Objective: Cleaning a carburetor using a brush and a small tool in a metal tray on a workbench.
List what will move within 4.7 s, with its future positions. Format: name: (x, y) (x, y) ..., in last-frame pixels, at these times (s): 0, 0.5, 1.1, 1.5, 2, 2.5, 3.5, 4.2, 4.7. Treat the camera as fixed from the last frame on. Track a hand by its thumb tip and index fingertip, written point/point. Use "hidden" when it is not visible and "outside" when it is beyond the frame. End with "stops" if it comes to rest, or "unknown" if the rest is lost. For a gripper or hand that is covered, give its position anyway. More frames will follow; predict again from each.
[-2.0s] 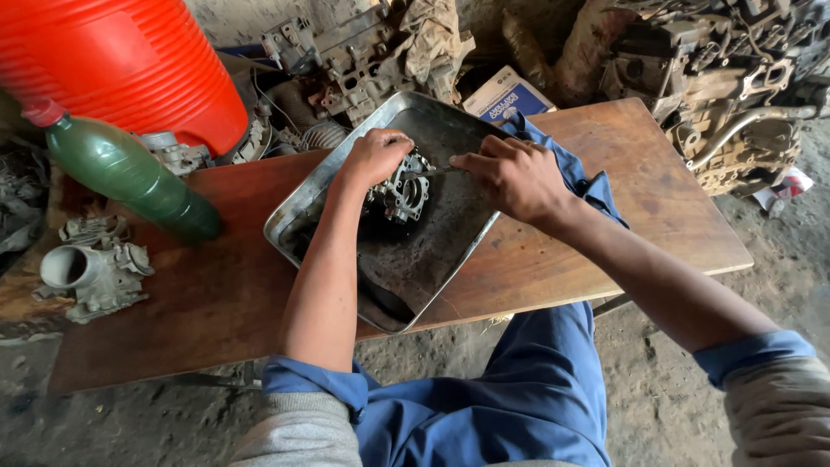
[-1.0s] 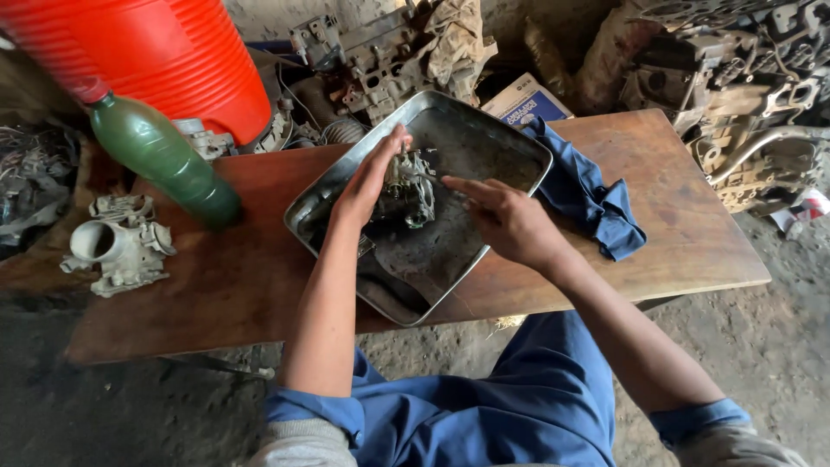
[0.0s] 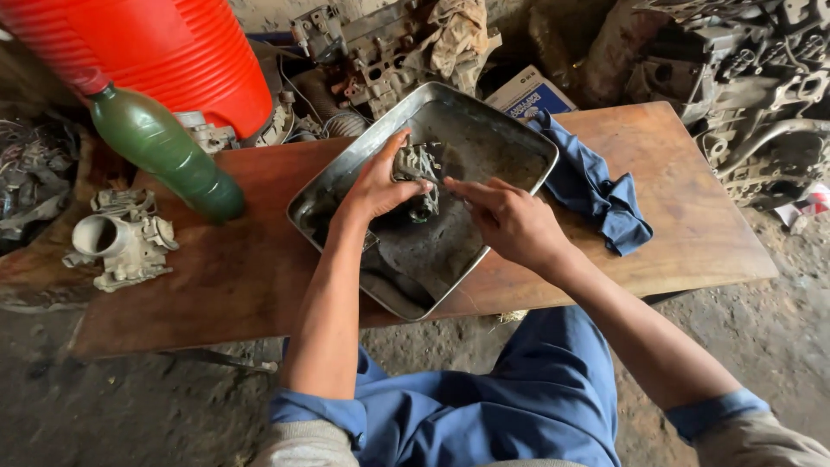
small thin cleaning tool: (449, 191) (447, 183) (462, 181) (447, 177) (437, 192) (442, 202) (440, 207) (438, 196) (436, 186)
left hand: (430, 189)/(408, 131) (436, 192)/(402, 132) (433, 192)/(402, 134) (434, 187)/(403, 132) (434, 200)/(398, 129) (428, 209)/(394, 128) (431, 199)/(392, 124) (422, 190)/(399, 118) (427, 191)/(398, 123)
right hand: (471, 208)/(450, 184) (464, 201)/(445, 176) (486, 191)/(475, 185) (465, 202)/(449, 172) (444, 216)/(436, 186) (442, 211)/(433, 185) (434, 191)/(429, 171) (439, 188)/(427, 164) (436, 187)/(426, 164)

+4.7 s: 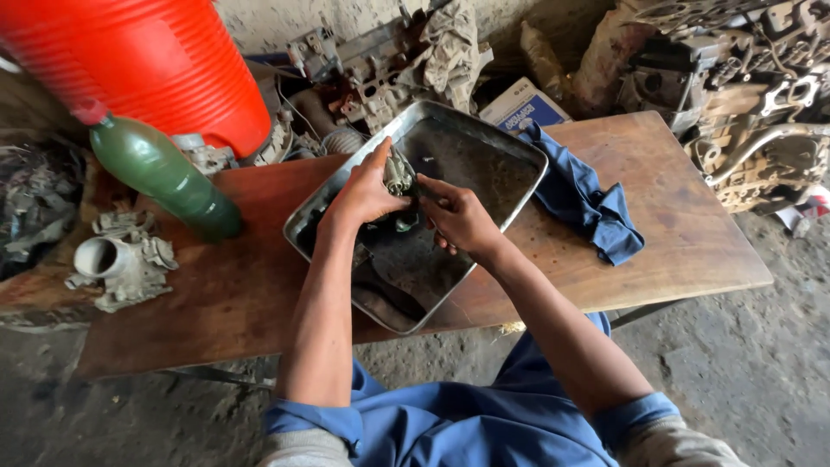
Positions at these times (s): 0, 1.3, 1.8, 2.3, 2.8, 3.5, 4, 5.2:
small thin cleaning tool: (427, 201) (444, 201) (441, 192) (442, 188) (443, 192) (434, 202) (468, 188) (447, 189)
left hand: (419, 206)/(389, 141) (432, 223)/(384, 138) (413, 224)/(403, 143) (410, 223)/(401, 139) (409, 225)/(400, 142) (413, 235)/(414, 149) (415, 224)/(401, 143) (418, 218)/(409, 147)
right hand: (427, 203)/(417, 180) (456, 210)/(450, 199) (452, 198)/(448, 188) (453, 192)/(452, 191) (458, 196)/(457, 195) (436, 205)/(431, 205) (489, 191)/(483, 185) (452, 196)/(448, 187)

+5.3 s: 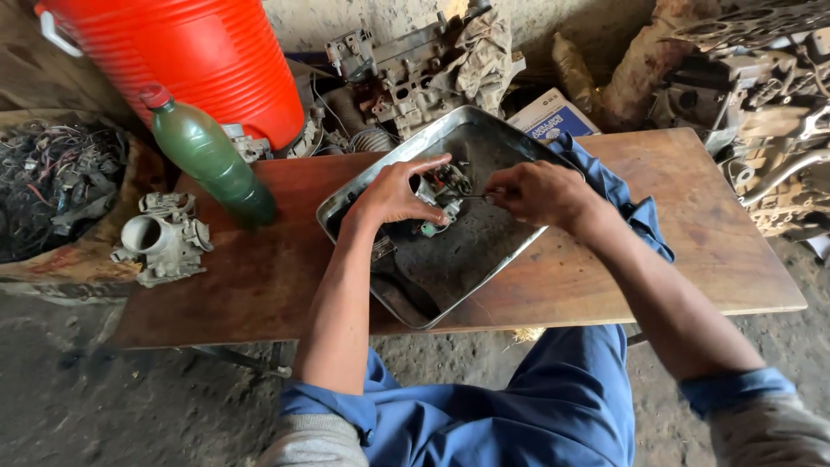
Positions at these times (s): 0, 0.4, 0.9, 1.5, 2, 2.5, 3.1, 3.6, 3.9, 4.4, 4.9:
wet metal carburetor: (438, 192) (439, 190) (441, 193) (433, 193) (428, 193) (434, 186) (429, 181) (429, 179) (435, 197) (435, 209) (435, 205)
small thin cleaning tool: (476, 196) (473, 180) (478, 190) (457, 199) (457, 202) (468, 196) (452, 185) (479, 178) (471, 201) (477, 203) (471, 195)
left hand: (453, 221)/(449, 152) (451, 216)/(446, 147) (454, 224)/(453, 153) (449, 221)/(443, 154) (439, 224)/(438, 153) (450, 204)/(434, 142) (455, 197)/(431, 138) (453, 188)/(421, 140) (446, 157)/(434, 159) (469, 180)/(434, 170) (455, 177)/(433, 184)
right hand: (493, 195)/(486, 194) (496, 172)/(490, 179) (492, 187)/(488, 185) (464, 208)/(462, 203) (459, 209)/(458, 206) (478, 205)/(485, 205) (462, 199)/(471, 197) (502, 192)/(499, 196) (486, 206)/(484, 208) stops

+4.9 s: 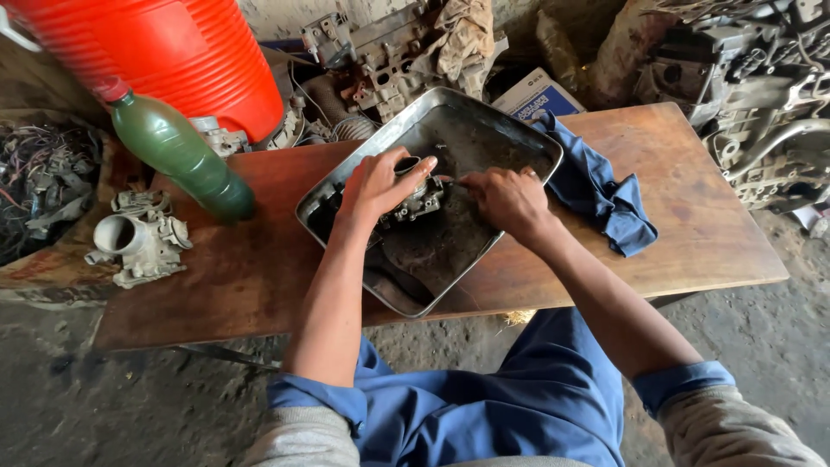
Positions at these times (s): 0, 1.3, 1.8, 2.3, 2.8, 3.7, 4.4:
small thin cleaning tool: (453, 180) (450, 186) (466, 188) (451, 188) (464, 188) (451, 188) (444, 197)
left hand: (433, 162)/(413, 171) (438, 152)/(412, 161) (442, 158)/(413, 162) (440, 163)/(413, 163) (436, 156)/(409, 163) (431, 152)/(406, 162) (427, 154)/(403, 157)
right hand: (472, 188)/(465, 191) (469, 200)/(462, 202) (459, 196)/(450, 191) (474, 206)/(455, 195) (465, 193)/(454, 188) (458, 194)/(450, 200) (445, 232)/(456, 230)

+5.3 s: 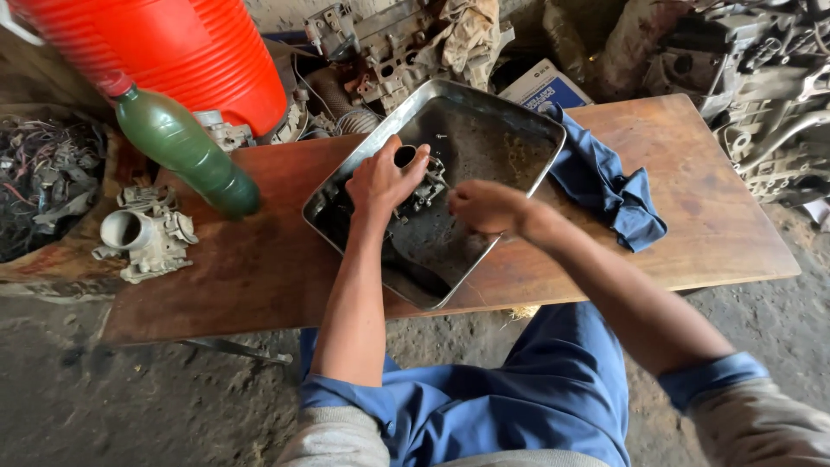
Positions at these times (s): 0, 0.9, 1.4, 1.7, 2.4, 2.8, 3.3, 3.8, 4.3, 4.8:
small thin cleaning tool: (450, 191) (445, 177) (438, 186) (428, 173) (424, 169) (435, 178) (431, 171) (463, 173) (451, 197) (418, 199)
left hand: (424, 148)/(399, 162) (415, 132)/(396, 153) (408, 134)/(392, 154) (410, 133)/(394, 155) (414, 135)/(396, 153) (406, 135)/(391, 152) (408, 136)/(389, 148) (409, 139)/(391, 146) (409, 137)/(390, 149) (401, 132)/(385, 149)
right hand: (447, 204)/(461, 225) (490, 190)/(475, 173) (457, 188)/(443, 177) (460, 175)/(452, 172) (457, 163)/(448, 163) (460, 180)/(453, 178) (449, 174)/(444, 169) (493, 175)/(487, 165) (473, 192)/(471, 189) (439, 205)/(425, 173)

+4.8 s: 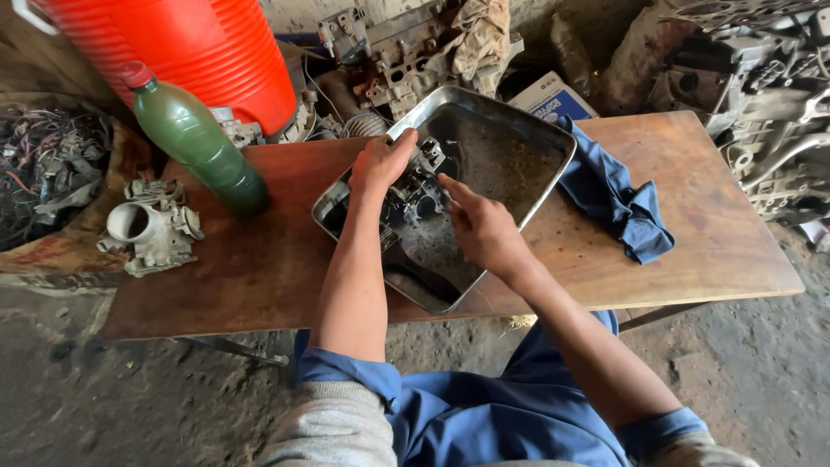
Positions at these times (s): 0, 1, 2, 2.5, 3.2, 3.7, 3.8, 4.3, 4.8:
wet metal carburetor: (416, 174) (411, 172) (415, 174) (410, 177) (411, 176) (408, 186) stops
black-handled paintbrush: (415, 270) (404, 254) (489, 141) (472, 150) (456, 194) (462, 187) (461, 177) (461, 191) (452, 208)
right hand: (449, 208)/(435, 176) (414, 276)/(421, 247) (455, 156)/(457, 136) (454, 166)/(454, 140) (441, 212)/(429, 173) (433, 197)/(415, 175) (437, 170)/(426, 159) (441, 213)/(424, 160) (423, 206)/(416, 169)

